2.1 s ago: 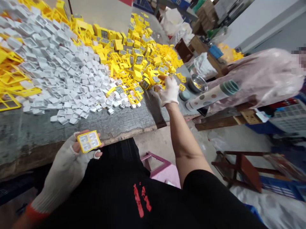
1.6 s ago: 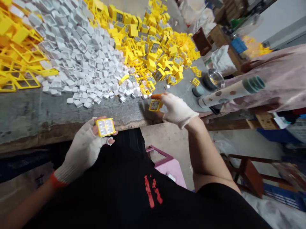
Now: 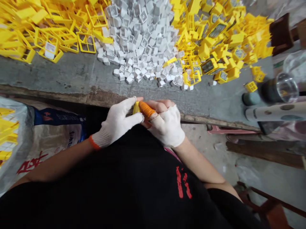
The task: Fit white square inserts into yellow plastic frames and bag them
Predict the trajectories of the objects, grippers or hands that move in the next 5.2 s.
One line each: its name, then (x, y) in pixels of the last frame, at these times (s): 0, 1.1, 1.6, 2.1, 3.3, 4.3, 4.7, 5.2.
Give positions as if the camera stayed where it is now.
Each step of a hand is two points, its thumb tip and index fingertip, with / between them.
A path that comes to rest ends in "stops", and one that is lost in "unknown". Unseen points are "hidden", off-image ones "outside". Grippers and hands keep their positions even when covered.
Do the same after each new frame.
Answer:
yellow four-pane frame: hidden hidden hidden hidden (144, 103) (148, 112) (147, 112) (147, 108)
white square insert: hidden hidden hidden hidden (173, 94) (147, 108) (145, 108) (144, 105)
white square insert: hidden hidden hidden hidden hidden (177, 94) (177, 94) (168, 100)

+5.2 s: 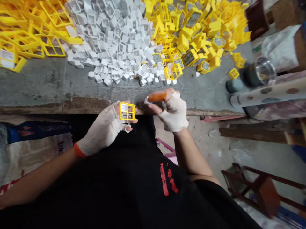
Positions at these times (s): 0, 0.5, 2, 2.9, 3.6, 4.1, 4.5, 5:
yellow plastic housing: hidden hidden hidden hidden hidden (186, 77) (183, 86) (142, 109)
white square insert: (124, 108) (121, 110) hidden hidden (119, 104) (119, 104) (120, 106) hidden
white square insert: (147, 101) (130, 108) hidden hidden (128, 102) (128, 103) (129, 106) hidden
white square insert: hidden hidden (132, 114) hidden (127, 111) (126, 111) (127, 113) hidden
white square insert: hidden hidden hidden (135, 113) (120, 111) (120, 112) (120, 113) hidden
left hand: (126, 108)/(128, 104) (121, 106)/(124, 103) (133, 113)/(130, 108) (129, 106)/(127, 102) (122, 104)/(121, 99) (121, 105)/(122, 100) (121, 105)/(122, 102) (125, 107)/(128, 102)
right hand: (144, 103)/(144, 100) (143, 108)/(139, 100) (130, 123)/(134, 119) (140, 113)/(138, 108) (176, 72)/(179, 63) (185, 72)/(187, 74) (190, 86)/(190, 85) (142, 117)/(138, 96)

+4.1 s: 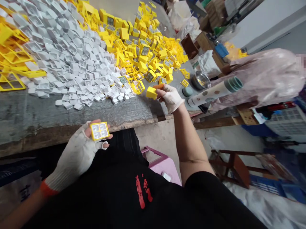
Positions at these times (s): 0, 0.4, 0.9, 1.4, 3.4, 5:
yellow four-pane frame: (99, 131) (100, 132) (105, 135) (99, 138) (54, 143) hidden
yellow plastic housing: (152, 93) (152, 99) (118, 128) (109, 134) (64, 134) hidden
left hand: (98, 128)/(98, 123) (97, 129)/(98, 125) (100, 131)/(103, 125) (101, 132)/(103, 128) (33, 112)/(57, 114) (86, 141)/(88, 134)
right hand: (150, 90)/(152, 90) (158, 99)/(158, 98) (119, 136)/(112, 118) (109, 143)/(96, 129) (97, 126)/(95, 125) (136, 89)/(140, 87)

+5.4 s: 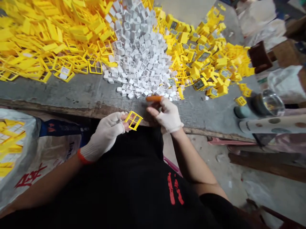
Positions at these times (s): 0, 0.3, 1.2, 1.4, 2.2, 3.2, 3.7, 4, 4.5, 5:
yellow four-pane frame: (133, 120) (132, 140) (130, 119) (128, 118) (126, 120) (127, 120) (127, 121) (132, 123) (132, 122) (127, 119)
white square insert: hidden hidden (144, 112) (145, 114) (125, 123) (125, 123) (125, 123) (130, 126) (129, 126) (126, 122)
white square insert: hidden hidden hidden hidden (140, 101) (144, 110) (148, 112) (144, 118) (138, 119) (136, 126)
left hand: (133, 125)/(131, 122) (131, 149)/(126, 141) (131, 115)/(124, 116) (127, 112)/(127, 111) (125, 112)/(127, 113) (127, 113)/(128, 114) (127, 113)/(129, 114) (132, 116)/(133, 117) (130, 118)/(129, 116) (126, 111)/(125, 114)
right hand: (141, 109)/(142, 100) (147, 104)/(140, 94) (144, 108)/(144, 109) (148, 110)/(146, 105) (144, 103)/(136, 100) (142, 111)/(140, 108) (146, 114)/(144, 108) (137, 123)/(141, 116) (152, 108)/(148, 105) (149, 99)/(148, 97)

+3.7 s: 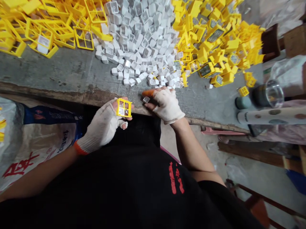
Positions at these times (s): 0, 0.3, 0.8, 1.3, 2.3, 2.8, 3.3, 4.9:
yellow four-pane frame: (124, 107) (129, 111) (129, 110) (124, 105) (87, 98) (109, 117) (126, 108) (128, 115)
white square insert: (121, 111) (126, 115) (125, 115) (122, 110) (83, 96) (106, 113) (121, 113) hidden
white square insert: (146, 100) (142, 106) (136, 108) (134, 115) (130, 129) (139, 120) (145, 100) hidden
white square insert: hidden hidden hidden (151, 83) (96, 102) (114, 121) (129, 113) hidden
left hand: (123, 99)/(125, 101) (129, 102)/(130, 104) (127, 104)/(126, 103) (122, 96)/(121, 100) (76, 92)/(90, 88) (106, 108)/(109, 111) (127, 104)/(126, 103) (118, 116)/(126, 110)
right hand: (145, 102)/(142, 95) (135, 110)/(139, 103) (151, 95)/(147, 91) (149, 85)/(147, 83) (142, 128)/(137, 127) (136, 119)/(133, 116) (156, 98)/(153, 94) unknown

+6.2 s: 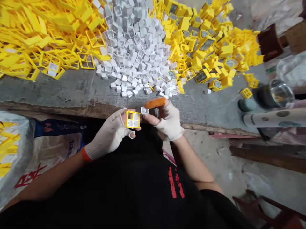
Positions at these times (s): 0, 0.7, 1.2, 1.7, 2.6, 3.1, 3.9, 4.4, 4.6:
yellow four-pane frame: (133, 120) (134, 111) (136, 113) (137, 119) (135, 121) (128, 123) hidden hidden hidden
yellow plastic housing: hidden hidden (211, 80) (191, 100) (145, 119) (137, 123) (126, 143) hidden hidden
white square insert: (130, 123) (130, 114) (133, 116) (133, 122) hidden hidden hidden hidden hidden
white square insert: (136, 123) (137, 116) (139, 117) (140, 124) hidden hidden hidden hidden hidden
white square insert: (144, 110) (130, 107) (133, 109) (135, 115) hidden hidden hidden hidden hidden
left hand: (134, 113)/(134, 114) (142, 112)/(135, 109) (145, 111)/(135, 109) (143, 116)/(138, 116) (140, 116)/(141, 110) (139, 128)/(137, 115) (138, 111)/(141, 97) unknown
right hand: (142, 115)/(143, 108) (177, 84)/(173, 78) (203, 86)/(201, 80) (194, 105)/(189, 92) (141, 132)/(140, 111) (132, 132)/(134, 114) (117, 138)/(112, 112) (47, 89)/(64, 108) (86, 62)/(85, 62)

